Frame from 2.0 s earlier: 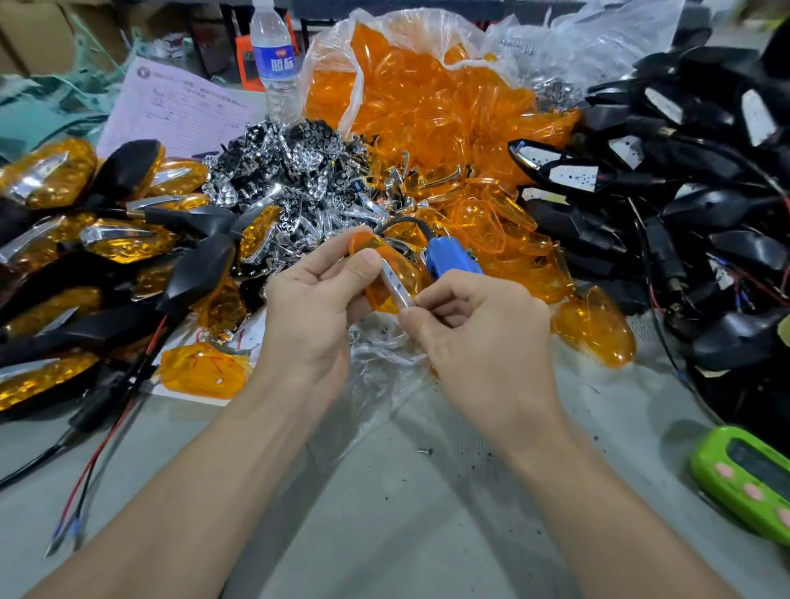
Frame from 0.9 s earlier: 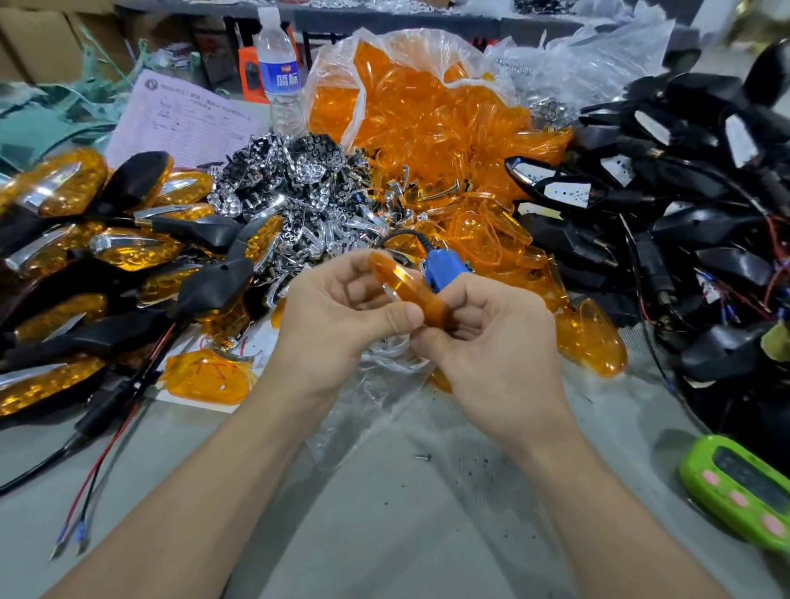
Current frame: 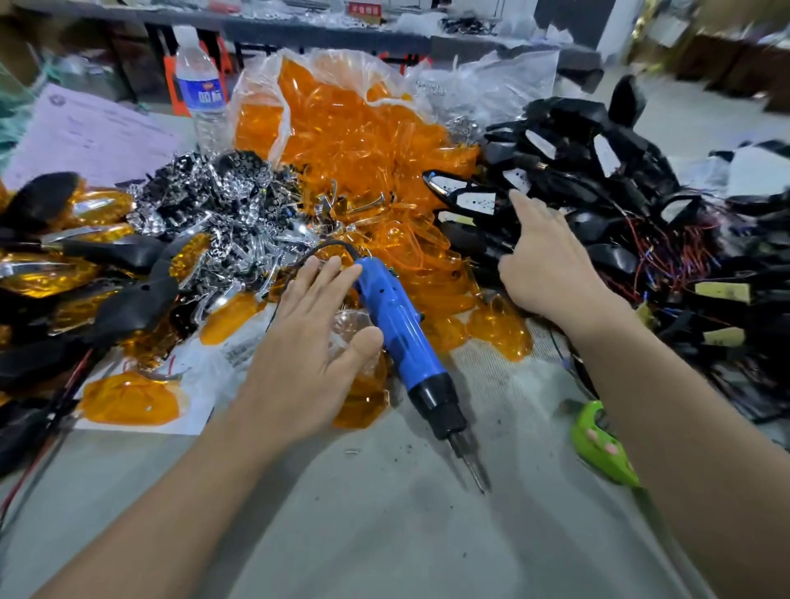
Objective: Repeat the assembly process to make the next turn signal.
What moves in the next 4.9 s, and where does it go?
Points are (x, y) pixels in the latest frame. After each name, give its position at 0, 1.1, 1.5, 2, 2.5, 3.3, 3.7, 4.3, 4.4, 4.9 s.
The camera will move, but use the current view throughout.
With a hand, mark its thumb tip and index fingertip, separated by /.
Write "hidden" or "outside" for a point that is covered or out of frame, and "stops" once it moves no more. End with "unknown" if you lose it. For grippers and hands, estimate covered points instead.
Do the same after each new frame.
black turn signal housing with cable: (481, 204) (308, 283) (342, 293) (354, 304) (317, 293) (301, 301) (301, 306) (325, 316) (326, 317) (337, 315)
chrome LED reflector: hidden hidden hidden hidden hidden hidden (228, 182) (362, 291) (373, 300) (372, 308)
left hand: (379, 319)/(358, 258) (330, 296)/(332, 274) (342, 300)/(361, 263) (349, 313)/(376, 285) (317, 285)/(338, 279) (295, 289)/(309, 298) (301, 285)/(309, 303) (326, 318)/(342, 319) (330, 316)/(342, 319) (337, 312)/(356, 316)
right hand: (516, 253)/(521, 188) (324, 327)/(319, 312) (350, 295)/(358, 243) (352, 300)/(342, 272) (314, 291)/(298, 271) (234, 223)/(243, 227) (248, 229)/(243, 226) (392, 282)/(375, 274) (400, 285)/(385, 282) (395, 290)/(389, 278)

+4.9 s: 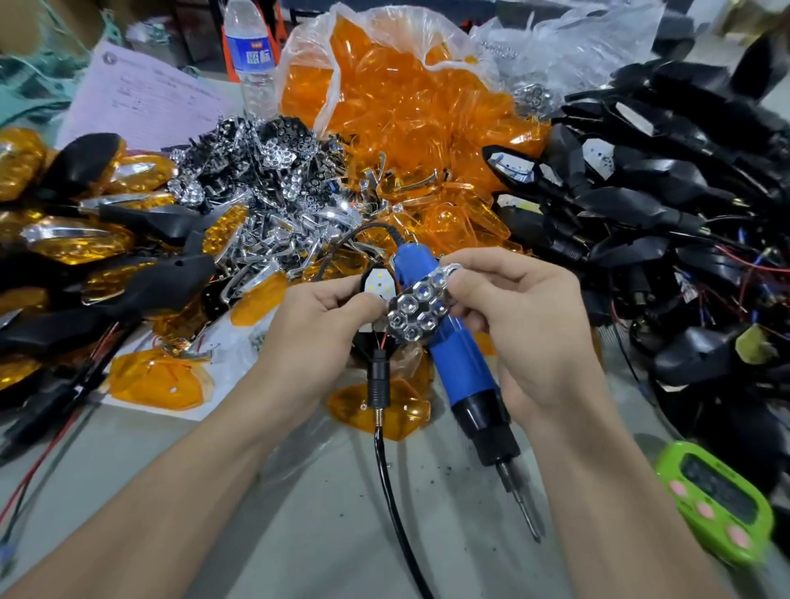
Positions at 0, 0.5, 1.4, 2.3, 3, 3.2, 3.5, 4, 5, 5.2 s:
black turn signal housing with cable: (378, 309) (378, 338) (384, 334) (377, 290) (369, 290) (371, 293) (368, 304) (376, 300) (368, 305) (365, 305)
chrome LED reflector: (420, 306) (382, 332) (388, 328) (380, 285) (369, 286) (372, 289) (369, 297) (380, 293) (438, 286) (437, 301)
left hand: (378, 305)/(399, 312) (390, 301)/(408, 304) (393, 339)/(416, 286) (361, 290)/(378, 247) (372, 294)/(376, 241) (363, 295)/(369, 243) (364, 306)/(385, 258) (382, 310)/(385, 254) (359, 299)/(380, 281) (367, 310)/(380, 280)
right hand: (447, 286)/(443, 273) (399, 295)/(384, 284) (406, 302)/(396, 268) (362, 312)/(386, 283) (346, 327)/(379, 292) (350, 316)/(376, 278) (381, 306)/(383, 310) (362, 308)/(407, 235) (455, 272)/(446, 265) (453, 285)/(436, 265)

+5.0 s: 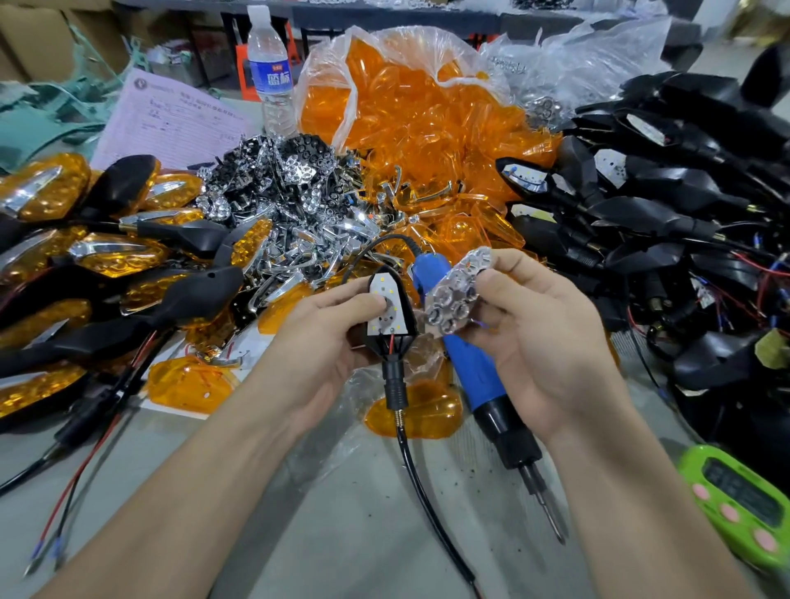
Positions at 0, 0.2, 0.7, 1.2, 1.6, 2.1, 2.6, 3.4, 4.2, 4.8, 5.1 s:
black turn signal housing with cable: (389, 312) (385, 312) (384, 316) (383, 322) (385, 333) (391, 341) (397, 336) (397, 342) (400, 341) (400, 343) (392, 342)
chrome LED reflector: (457, 293) (456, 307) (412, 329) (412, 329) (392, 338) (392, 336) (397, 331) (398, 337) (401, 336) (401, 338) (393, 337)
left hand: (380, 306)/(400, 289) (388, 317)/(400, 288) (392, 317)/(407, 281) (390, 313)/(411, 286) (398, 328)/(415, 296) (387, 306)/(423, 294) (396, 336)/(424, 285) (398, 336)/(424, 289) (402, 330)/(421, 279) (400, 328)/(421, 287) (394, 328)/(417, 289)
right hand: (473, 280)/(465, 273) (471, 292)/(455, 273) (427, 310)/(415, 283) (429, 309)/(416, 282) (410, 320)/(396, 291) (403, 311)/(396, 293) (406, 308)/(395, 282) (408, 311)/(404, 306) (414, 312)/(410, 306) (413, 319)/(412, 298) (402, 314)/(408, 307)

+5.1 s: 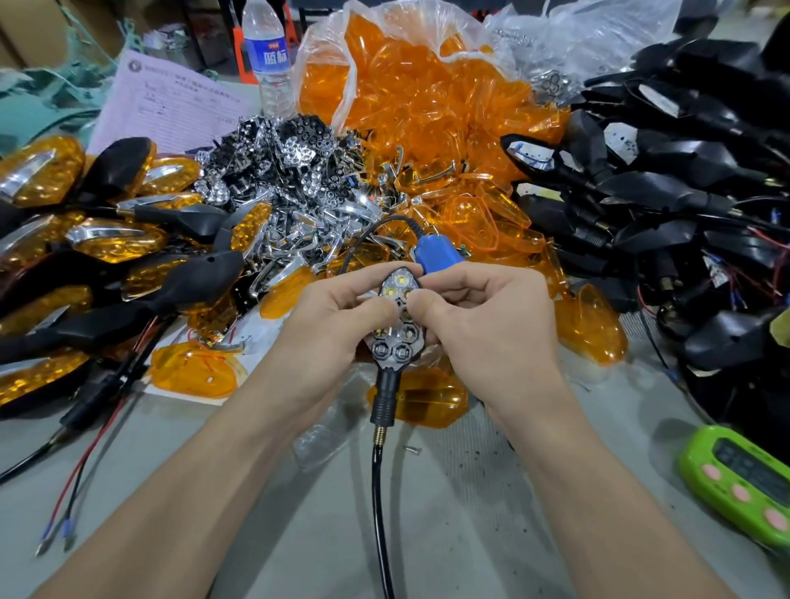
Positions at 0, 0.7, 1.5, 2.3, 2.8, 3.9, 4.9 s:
amber lens with chrome strip: (418, 398) (418, 398) (418, 398) (418, 398) (408, 313) (409, 276) (399, 287)
black turn signal housing with cable: (395, 325) (401, 332) (415, 331) (367, 296) (353, 291) (379, 294) (392, 302)
chrome LED reflector: (396, 320) (402, 327) (417, 326) (368, 291) (354, 286) (382, 282) hidden
left hand: (398, 311)/(420, 270) (416, 326)/(432, 288) (418, 332)/(448, 316) (371, 292)/(386, 282) (355, 287)/(371, 280) (389, 280)/(410, 244) (390, 320)/(394, 265)
right hand: (406, 295)/(411, 289) (408, 293)/(388, 267) (425, 291)/(422, 267) (410, 311)/(405, 320) (397, 325)/(410, 324) (391, 306)/(411, 254) (374, 329)/(400, 266)

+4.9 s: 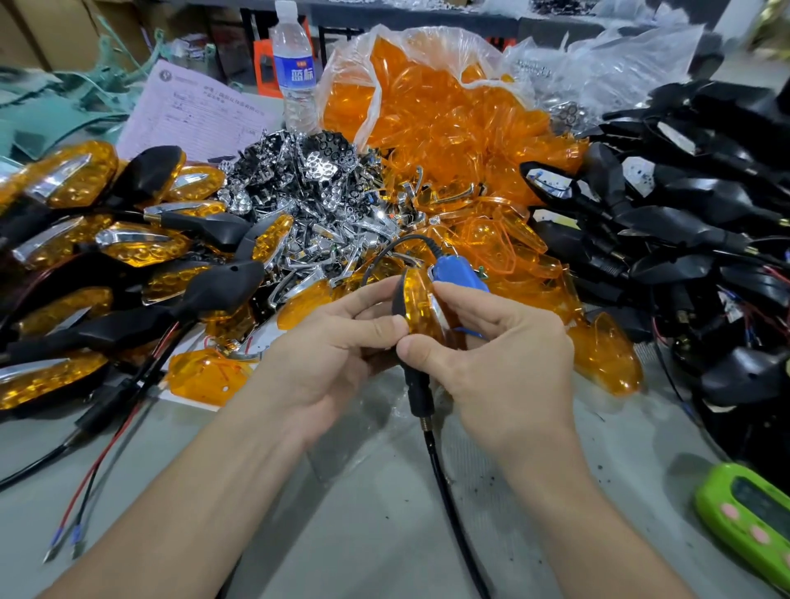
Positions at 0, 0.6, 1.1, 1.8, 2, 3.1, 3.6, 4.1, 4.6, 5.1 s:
amber lens with chrome strip: (426, 309) (421, 311) (415, 317) (428, 321) (427, 324) (469, 308) (469, 315) (461, 317) (456, 322) (466, 309)
black turn signal housing with cable: (413, 321) (413, 317) (418, 323) (440, 311) (439, 314) (442, 303) (442, 310) (445, 305) (440, 308) (447, 316)
left hand: (412, 339)/(415, 285) (401, 320)/(401, 288) (392, 300)/(409, 287) (415, 309)/(425, 285) (403, 306)/(418, 290) (453, 349)/(461, 287) (453, 346)/(458, 317) (452, 327)/(450, 305) (439, 324)/(454, 285) (452, 328)/(450, 263)
right hand: (396, 348)/(425, 287) (387, 348)/(415, 276) (393, 338)/(402, 277) (402, 338)/(422, 287) (402, 340)/(413, 303) (486, 308)/(457, 269) (484, 310)/(458, 278) (469, 328)/(457, 279) (457, 325)/(443, 285) (475, 267)/(465, 297)

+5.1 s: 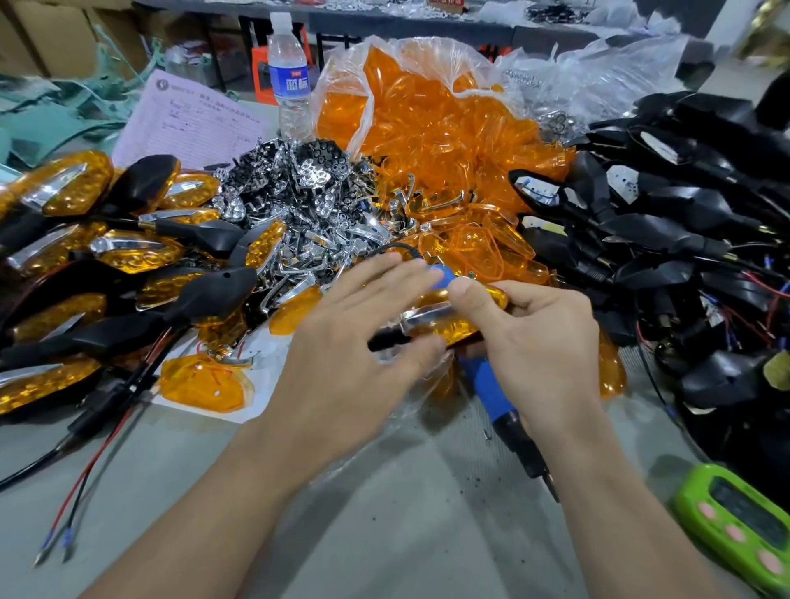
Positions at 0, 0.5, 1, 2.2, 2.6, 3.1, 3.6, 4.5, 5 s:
amber lens with chrome strip: (451, 315) (415, 300) hidden hidden hidden hidden hidden hidden hidden
black turn signal housing with cable: (432, 321) (435, 310) (337, 261) (293, 249) (307, 248) (292, 243) (298, 244) (311, 250) (306, 249)
blue electric screwdriver: (488, 385) (488, 385) (488, 385) (490, 384) (471, 359) stops
small clear bag of screws: (401, 398) (401, 398) (401, 398) (345, 377) (347, 370) (355, 371) (345, 382) (364, 386) (355, 396)
left hand: (437, 333)/(436, 270) (428, 328)/(437, 285) (347, 275)/(356, 292) (303, 253)/(318, 271) (316, 255)/(329, 277) (305, 248)/(319, 269) (310, 252)/(322, 270) (323, 257)/(332, 276) (321, 258)/(329, 277)
right hand: (458, 274)/(451, 303) (463, 286)/(437, 317) (428, 344)/(394, 347) (400, 332)/(391, 312) (399, 319)/(367, 317) (412, 302)/(397, 304) (359, 378)/(342, 358) (380, 342)/(368, 348) (360, 343)/(360, 349)

